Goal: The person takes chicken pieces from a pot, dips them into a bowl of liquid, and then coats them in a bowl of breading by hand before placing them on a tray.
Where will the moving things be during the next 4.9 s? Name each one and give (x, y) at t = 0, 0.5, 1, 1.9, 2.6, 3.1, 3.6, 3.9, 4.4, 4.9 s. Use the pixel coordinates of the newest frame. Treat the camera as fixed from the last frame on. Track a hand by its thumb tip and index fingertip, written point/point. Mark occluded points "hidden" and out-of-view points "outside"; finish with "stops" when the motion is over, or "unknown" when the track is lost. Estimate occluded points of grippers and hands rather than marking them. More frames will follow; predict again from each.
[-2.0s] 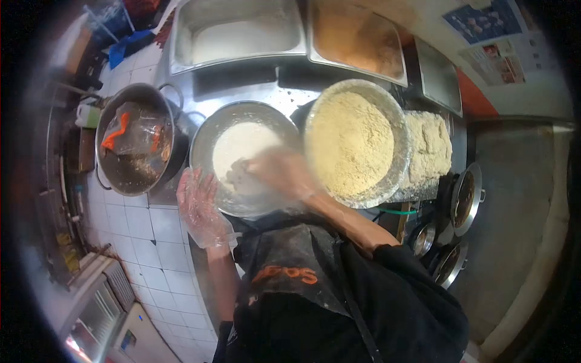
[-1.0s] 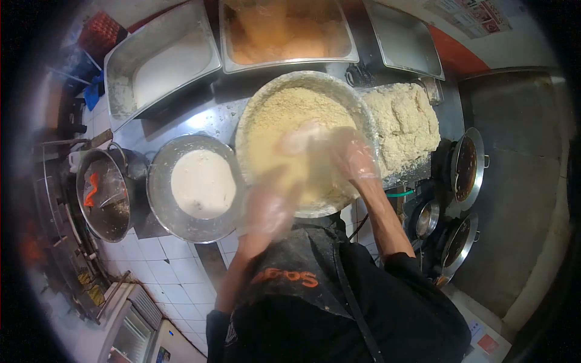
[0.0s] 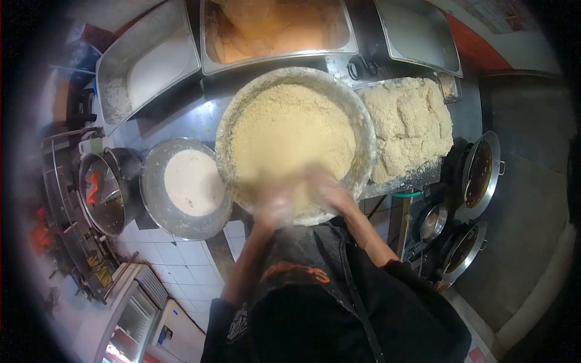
chicken piece: hidden hidden hidden hidden (279, 111) hidden hidden hidden (255, 131) (309, 142)
left hand: (290, 197)/(278, 179) (303, 158)/(288, 130) unknown
right hand: (307, 180)/(310, 177) (261, 140)/(254, 125) (282, 133)/(272, 111) (251, 146)/(246, 124) (281, 121)/(281, 114) (276, 128)/(275, 113) (266, 138)/(264, 119) (252, 133)/(248, 118) (254, 144)/(255, 120) (313, 138)/(323, 128)

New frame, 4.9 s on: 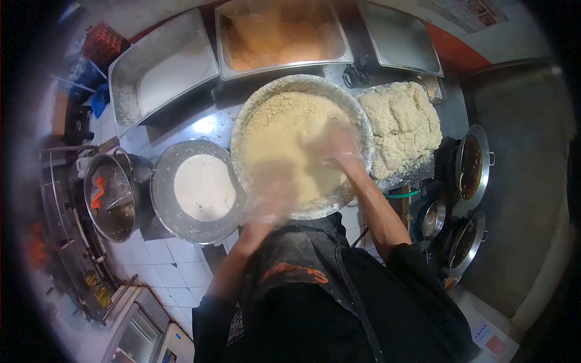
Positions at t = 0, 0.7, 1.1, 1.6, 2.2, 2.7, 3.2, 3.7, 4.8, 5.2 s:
chicken piece: (315, 143) (328, 135) (374, 141) (423, 102) (424, 104) hidden hidden hidden hidden hidden
left hand: (291, 188)/(286, 165) (301, 184)/(298, 169) (302, 179)/(299, 167) (299, 173)/(293, 161) (300, 173)/(295, 162) (249, 199)/(244, 186) (122, 208)/(119, 206) (128, 202)/(132, 196) (177, 208)/(178, 198) (169, 204)/(180, 198)
right hand: (319, 139)/(327, 130) (325, 142)/(337, 124) (391, 136)/(390, 125) (437, 109)/(433, 105) (443, 114)/(444, 111) (411, 120)/(415, 108) (386, 91)/(394, 72) (272, 103)/(282, 75) (191, 204)/(194, 187) (194, 208)/(195, 199)

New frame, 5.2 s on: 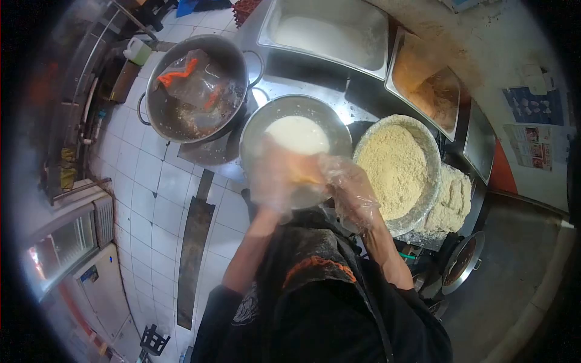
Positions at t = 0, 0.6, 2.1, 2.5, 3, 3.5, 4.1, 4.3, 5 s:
chicken piece: (302, 169) (304, 150) (289, 150) (294, 157) (303, 173) (300, 177) (292, 153) (281, 165) (312, 134)
left hand: (286, 145)/(282, 146) (293, 161)/(290, 148) (301, 151)/(293, 138) (292, 159)/(280, 135) (305, 154)/(300, 153) (287, 137)/(293, 152) (243, 149)/(246, 145) (239, 153)/(242, 149) (237, 147)/(240, 144)
right hand: (325, 168)/(322, 160) (314, 169)/(324, 152) (303, 167)/(302, 166) (308, 151)/(303, 148) (310, 170)/(307, 167) (307, 169)/(305, 164) (297, 153)/(299, 153) (302, 152)/(301, 151) (327, 140)/(335, 131)

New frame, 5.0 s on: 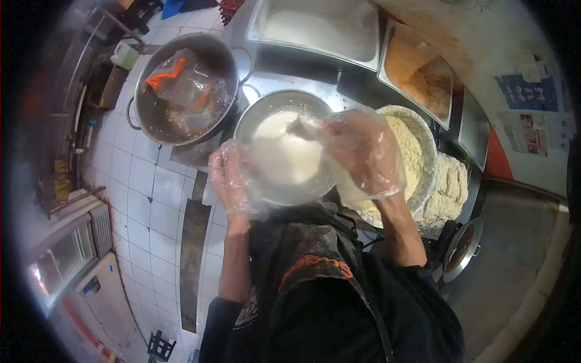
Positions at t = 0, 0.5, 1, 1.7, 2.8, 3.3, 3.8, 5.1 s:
chicken piece: (307, 129) (297, 157) (404, 162) (391, 161) hidden hidden hidden hidden
left hand: (231, 147)/(233, 143) (249, 140)/(250, 137) (331, 142)/(328, 133) (394, 183)/(374, 168) (367, 175)/(368, 155) (376, 178)/(378, 170) (366, 158)/(368, 157) (369, 184)/(375, 169)
right hand: (324, 135)/(331, 125) (319, 156)/(316, 154) (399, 173)/(399, 164) (412, 180)/(399, 175) (363, 144)/(365, 133) (375, 152)/(378, 135) (358, 137)/(360, 120) (372, 146)/(375, 135)

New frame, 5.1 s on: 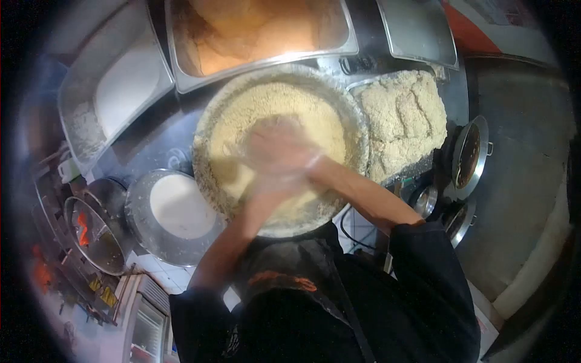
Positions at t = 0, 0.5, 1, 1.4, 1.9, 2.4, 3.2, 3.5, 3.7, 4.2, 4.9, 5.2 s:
chicken piece: hidden hidden hidden hidden hidden (273, 142) (282, 147) (287, 145) (290, 153) (309, 166) (457, 148) (478, 135)
left hand: (292, 176)/(292, 153) (279, 174)/(278, 161) (301, 177)/(300, 169) (294, 178)/(293, 173) (291, 189)/(290, 188) (299, 206)/(291, 189) (265, 204)/(254, 194) (265, 206)/(251, 193) (284, 188)/(266, 170) (299, 183)/(289, 164) (289, 178)/(279, 166) (280, 175)/(272, 168)
right hand: (253, 152)/(249, 136) (245, 164)/(239, 146) (257, 162)/(243, 141) (264, 160)/(252, 140) (256, 154)/(256, 128) (278, 149)/(273, 139) (286, 168)/(282, 151) (297, 156)/(286, 117) (314, 159)/(299, 129) (325, 179)/(315, 136) (453, 155)/(448, 133) (486, 134)/(481, 124)

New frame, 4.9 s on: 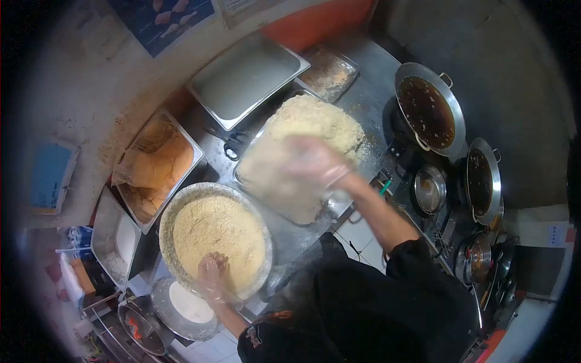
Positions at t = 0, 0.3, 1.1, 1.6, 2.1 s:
chicken piece: (295, 150) (341, 102) (329, 93) (296, 102) hidden
left hand: (210, 258)/(209, 252) (211, 258)/(210, 255) (211, 257)/(213, 253) (210, 262)/(211, 258) (186, 300)/(192, 278)
right hand: (280, 165)/(281, 146) (339, 94)/(341, 87) (324, 94)/(332, 94) (293, 110)/(295, 104) (249, 208)/(239, 182)

